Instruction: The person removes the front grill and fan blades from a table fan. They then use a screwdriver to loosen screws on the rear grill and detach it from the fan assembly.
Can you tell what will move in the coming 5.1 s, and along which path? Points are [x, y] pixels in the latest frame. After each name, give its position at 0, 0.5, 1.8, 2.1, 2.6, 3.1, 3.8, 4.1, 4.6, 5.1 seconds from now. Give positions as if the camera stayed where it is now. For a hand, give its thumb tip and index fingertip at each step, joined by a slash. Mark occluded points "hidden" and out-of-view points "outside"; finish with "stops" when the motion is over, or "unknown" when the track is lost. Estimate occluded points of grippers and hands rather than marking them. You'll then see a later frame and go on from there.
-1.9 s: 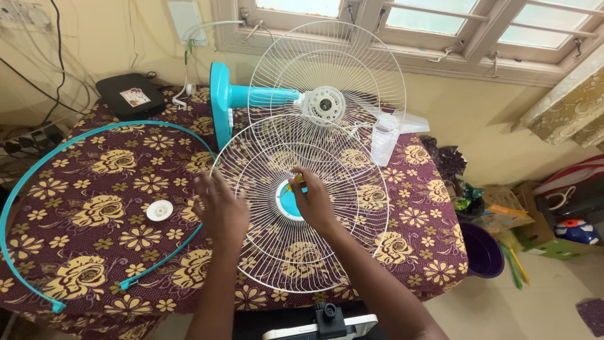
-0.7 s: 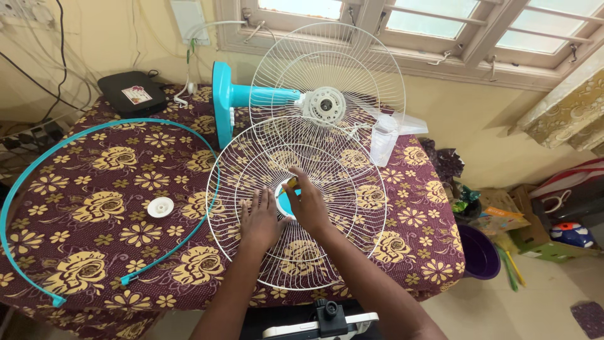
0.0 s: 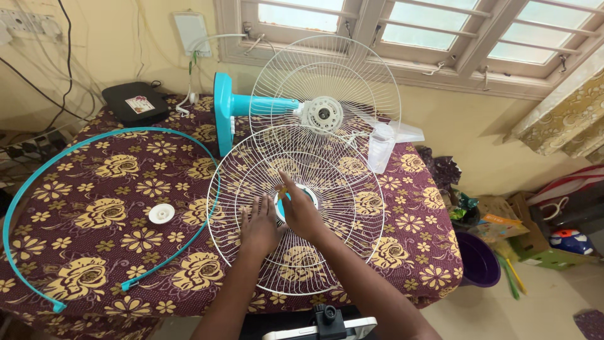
yellow-handled screwdriver: [282, 191] [229, 210] [291, 185] [295, 188] [289, 186] [286, 187] [284, 182] [286, 179] [282, 181] [284, 184]
left hand: [287, 225]/[268, 196] [278, 228]/[270, 197] [268, 200]/[263, 194] [289, 228]/[271, 194] [288, 233]/[272, 195] [288, 232]/[272, 194] [282, 190]/[284, 189] stops
right hand: [282, 197]/[281, 173] [280, 212]/[277, 206] [288, 190]/[287, 183] [292, 189]/[303, 176] [288, 191]/[292, 174] [285, 192]/[288, 177] [281, 188]/[281, 173] [277, 182]/[282, 172] [280, 184]/[276, 179] [278, 184]/[281, 175]

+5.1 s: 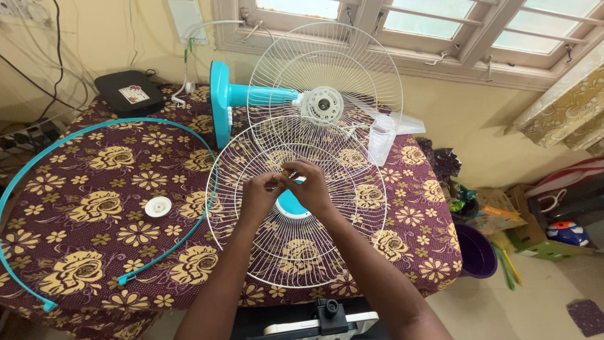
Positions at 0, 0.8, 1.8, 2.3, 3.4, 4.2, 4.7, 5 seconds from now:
left hand: [285, 184]/[283, 177] [277, 200]/[275, 195] stops

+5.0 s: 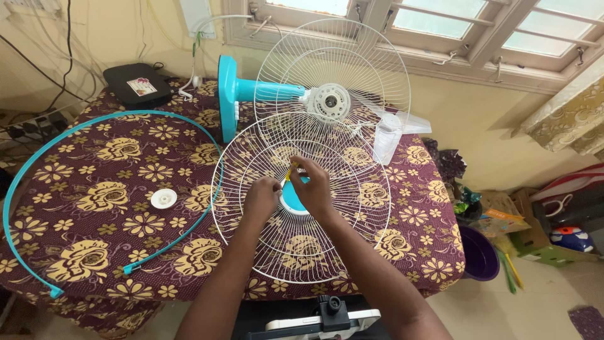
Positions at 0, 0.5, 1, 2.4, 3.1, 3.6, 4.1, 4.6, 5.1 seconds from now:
left hand: [281, 192]/[278, 190] [280, 194]/[279, 189] [278, 194]/[279, 190] [280, 194]/[280, 189] [281, 193]/[280, 189] [281, 192]/[280, 188] [280, 193]/[280, 189] [280, 193]/[279, 189] [285, 204]/[276, 183]
right hand: [291, 168]/[289, 159] [287, 171]/[287, 161] [287, 173]/[282, 161] [285, 176]/[285, 164] stops

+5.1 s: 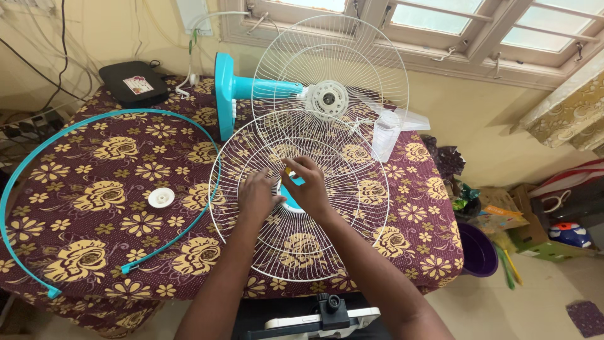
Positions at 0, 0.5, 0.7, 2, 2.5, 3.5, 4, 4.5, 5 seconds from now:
yellow-handled screwdriver: [286, 171] [285, 173] [286, 173] [283, 174] [283, 174] [324, 180] [319, 195] [319, 196] [314, 186]
left hand: [284, 202]/[274, 181] [291, 216]/[268, 176] [286, 226]/[265, 185] [287, 219]/[268, 187] [286, 218]/[267, 184] [278, 196]/[276, 188] [280, 193]/[275, 191] stops
right hand: [281, 174]/[281, 159] [278, 176]/[278, 162] [280, 175]/[280, 161] [275, 177]/[276, 164] [281, 173]/[280, 162] [324, 165]/[320, 158] [316, 177]/[312, 174] [316, 177]/[312, 176] [302, 189]/[296, 184]

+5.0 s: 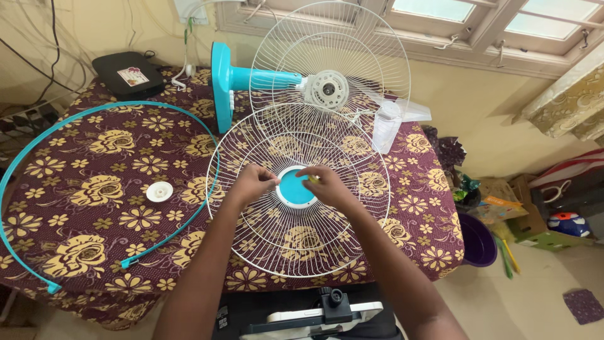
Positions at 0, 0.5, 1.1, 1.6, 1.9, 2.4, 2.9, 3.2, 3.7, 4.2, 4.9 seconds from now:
yellow-handled screwdriver: [313, 179] [299, 180] [298, 186] hidden hidden hidden hidden hidden hidden hidden [438, 184]
left hand: [278, 182]/[275, 183] [275, 181]/[276, 183] [274, 186]/[275, 186] [302, 189]/[286, 171] [339, 196]/[322, 170] [387, 217]/[365, 175] [405, 227]/[384, 185] [408, 230]/[386, 188] [413, 236]/[389, 193] [411, 238]/[388, 193] [345, 206]/[317, 166]
right hand: [302, 182]/[296, 178] [283, 188]/[285, 183] [283, 192]/[283, 189] [316, 193]/[318, 189] [373, 196]/[374, 193] [426, 214]/[428, 213] [433, 219]/[435, 219] [424, 218]/[429, 216] [423, 218]/[427, 216] [427, 218]/[429, 214] [432, 166]/[434, 157]

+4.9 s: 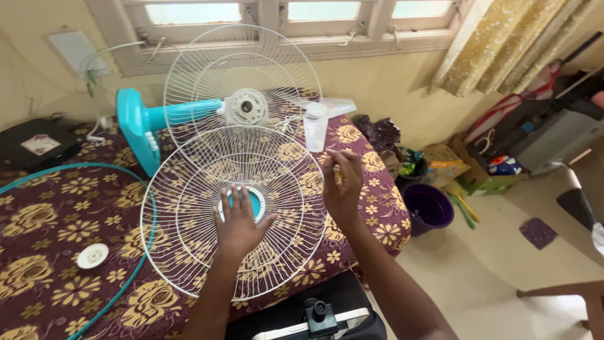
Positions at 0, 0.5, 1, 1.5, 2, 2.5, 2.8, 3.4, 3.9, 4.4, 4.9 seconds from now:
yellow-handled screwdriver: [337, 175] [265, 164] [240, 166] [239, 175] [237, 177] [238, 181] [238, 178] stops
left hand: [276, 217]/[241, 186] [243, 201]/[205, 176] [242, 204]/[222, 181] [243, 209]/[229, 186] stops
right hand: [327, 159]/[327, 151] [249, 161]/[255, 155] [237, 164]/[242, 151] [238, 173]/[240, 160] [234, 177]/[236, 165] [229, 185]/[233, 171] [230, 181]/[238, 170] [229, 181]/[228, 165] [231, 180]/[233, 166] [227, 184]/[228, 166] [229, 181]/[226, 162]

